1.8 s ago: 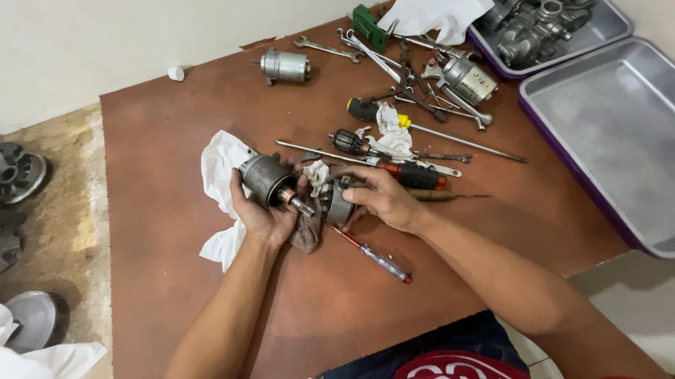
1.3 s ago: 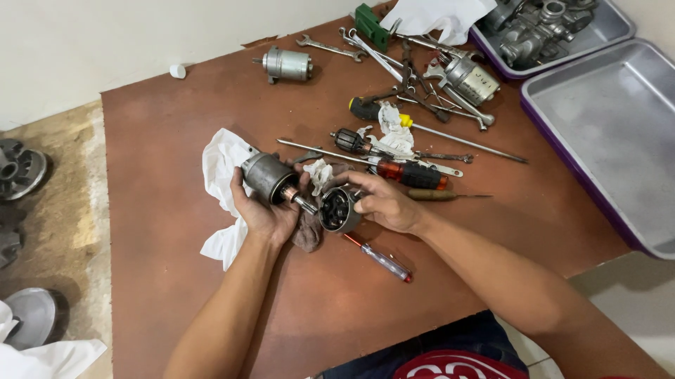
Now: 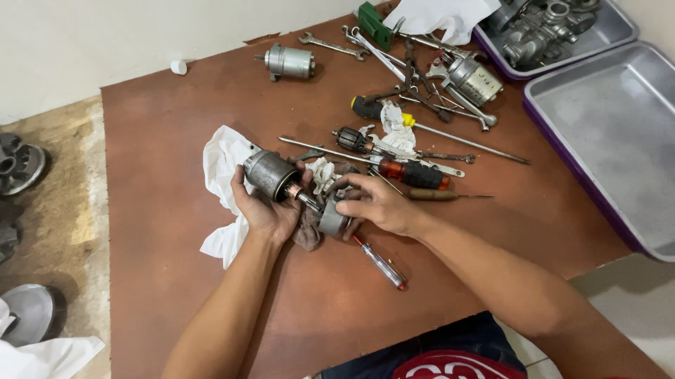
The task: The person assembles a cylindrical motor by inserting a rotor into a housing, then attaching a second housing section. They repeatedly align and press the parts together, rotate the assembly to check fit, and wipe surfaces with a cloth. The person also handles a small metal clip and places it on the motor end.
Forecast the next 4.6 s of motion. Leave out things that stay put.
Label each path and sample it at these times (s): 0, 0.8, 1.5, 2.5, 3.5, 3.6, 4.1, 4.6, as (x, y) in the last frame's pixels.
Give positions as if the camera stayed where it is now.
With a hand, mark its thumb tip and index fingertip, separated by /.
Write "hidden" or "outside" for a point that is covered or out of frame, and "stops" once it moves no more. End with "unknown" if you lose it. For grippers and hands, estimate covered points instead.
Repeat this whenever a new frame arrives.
cylindrical metal motor housing with rotor shaft: (271, 175) (268, 173) (273, 170) (278, 168) stops
round metal motor end cap: (336, 214) (327, 214) (325, 211) (323, 195) (314, 183) stops
left hand: (234, 166)/(276, 155) (236, 164)/(283, 154) (234, 162)/(283, 154) (240, 162)/(293, 154) (247, 160)/(287, 152) stops
right hand: (342, 207)/(331, 188) (336, 201)/(329, 194) (330, 200)/(329, 189) (330, 180)/(327, 175) (321, 171)/(323, 172) (319, 170)/(323, 169) (319, 173)/(321, 169) (306, 204)/(321, 164)

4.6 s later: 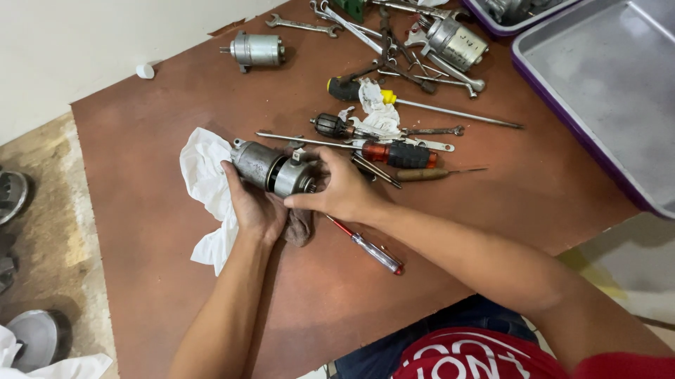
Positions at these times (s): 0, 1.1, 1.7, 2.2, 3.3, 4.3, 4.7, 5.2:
cylindrical metal motor housing with rotor shaft: (257, 164) (251, 167) (255, 172) (271, 178) (309, 189) (287, 172) (270, 169) (245, 168)
round metal motor end cap: (294, 178) (290, 179) (287, 189) (303, 202) (328, 210) (318, 196) (297, 199) (272, 186)
left hand: (220, 162)/(259, 147) (215, 163)/(253, 149) (214, 167)/(255, 152) (244, 165)/(244, 150) (326, 207)/(304, 164) (292, 175)/(274, 144) (236, 143)/(257, 143) (206, 158)/(249, 152)
right hand: (284, 202)/(297, 158) (282, 199)/(296, 157) (285, 178)/(282, 158) (298, 153)/(282, 157) (321, 160)/(287, 164) (336, 233)/(306, 152) (308, 226)/(286, 160) (272, 206)/(262, 156)

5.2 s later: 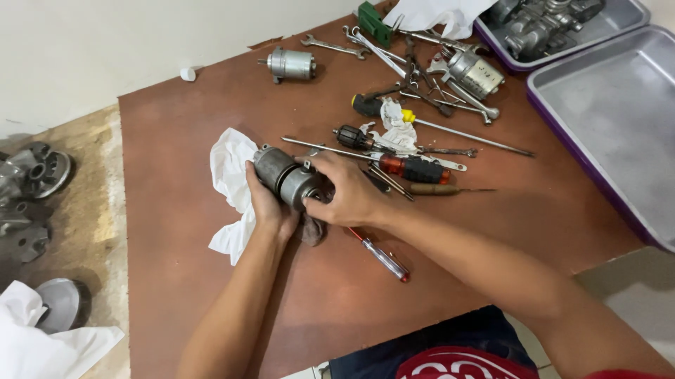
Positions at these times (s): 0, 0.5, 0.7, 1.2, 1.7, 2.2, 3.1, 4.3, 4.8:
cylindrical metal motor housing with rotor shaft: (275, 169) (276, 168) (280, 169) (279, 170) (272, 172) (273, 172) (274, 173) (260, 179) (259, 178)
round metal motor end cap: (302, 188) (306, 184) (307, 187) (305, 187) (299, 188) (304, 189) (309, 187) (324, 187) (326, 197)
left hand: (242, 156)/(281, 155) (241, 154)/(278, 156) (245, 155)/(277, 157) (243, 157)/(277, 156) (238, 159)/(273, 160) (240, 156)/(274, 158) (241, 160)/(268, 155) (220, 172)/(255, 164) (219, 171)/(254, 163)
right hand: (300, 207)/(296, 159) (284, 203)/(293, 152) (287, 207)/(292, 152) (285, 206)/(290, 149) (281, 217)/(295, 142) (288, 208)/(302, 162) (296, 207)/(307, 166) (324, 217)/(313, 176) (343, 221)/(317, 176)

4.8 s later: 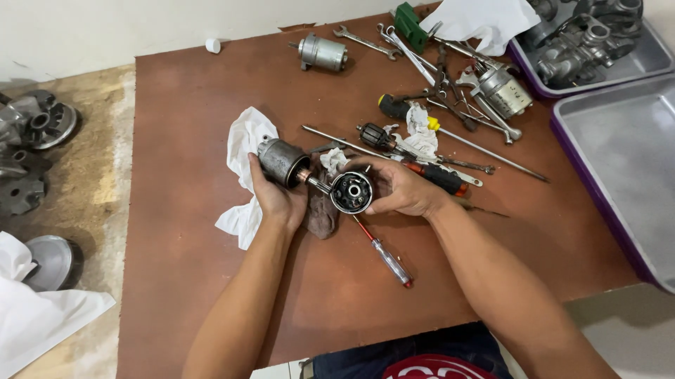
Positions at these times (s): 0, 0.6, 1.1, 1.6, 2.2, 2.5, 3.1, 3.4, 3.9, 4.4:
right hand: (365, 218)/(345, 169) (371, 218)/(350, 169) (369, 220)/(348, 172) (361, 220)/(344, 173) (362, 226)/(343, 177) (363, 228)/(341, 183) (367, 221)/(357, 184) (364, 220)/(360, 198) (365, 219)/(360, 203) (365, 201)/(353, 170)

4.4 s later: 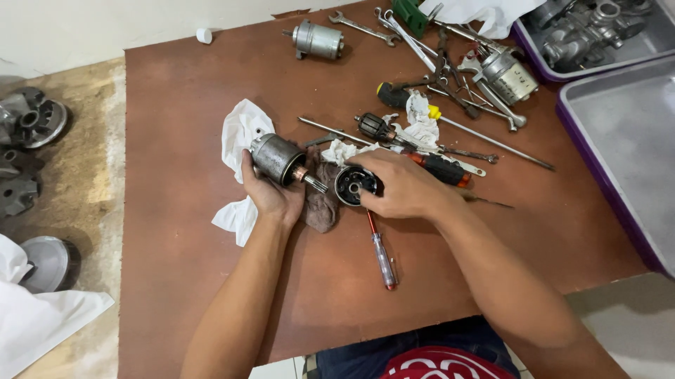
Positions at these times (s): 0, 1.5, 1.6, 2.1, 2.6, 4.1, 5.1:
round metal motor end cap: (358, 185) (358, 188) (357, 188) (336, 187) (329, 185) (325, 184) (318, 175)
right hand: (361, 194)/(348, 162) (368, 211)/(352, 165) (365, 215)/(352, 166) (341, 217)/(340, 169) (319, 207)/(334, 164) (311, 202)/(328, 161) (298, 196)/(320, 153)

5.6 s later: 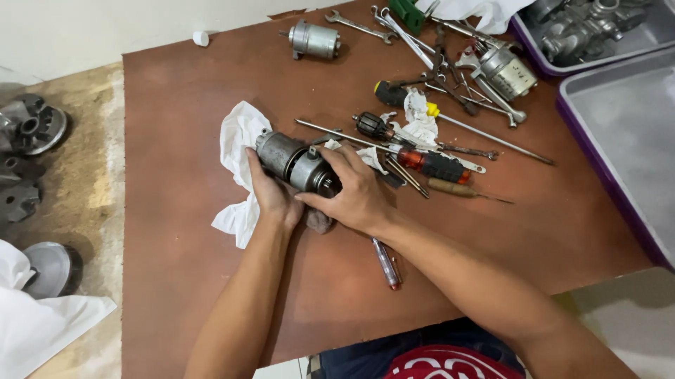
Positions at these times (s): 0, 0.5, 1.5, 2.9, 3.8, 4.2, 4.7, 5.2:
cylindrical metal motor housing with rotor shaft: (281, 155) (280, 154) (272, 157) (317, 149) (301, 140) (301, 147) stops
round metal motor end cap: (313, 174) (312, 173) (306, 177) (352, 176) (335, 155) (337, 165) (337, 161) (335, 167)
left hand: (245, 148)/(281, 142) (244, 145)/(285, 142) (235, 154)/(277, 145) (275, 144)/(301, 131) (274, 126)/(302, 129) (289, 131)/(276, 139) (287, 133)/(270, 147) (290, 134)/(272, 146)
right hand: (297, 196)/(314, 147) (295, 195)/(315, 148) (295, 214)/(300, 143) (343, 131)/(316, 121) (323, 188)/(321, 117) (321, 184)/(325, 131) (323, 169)/(327, 128) (319, 186)/(325, 135)

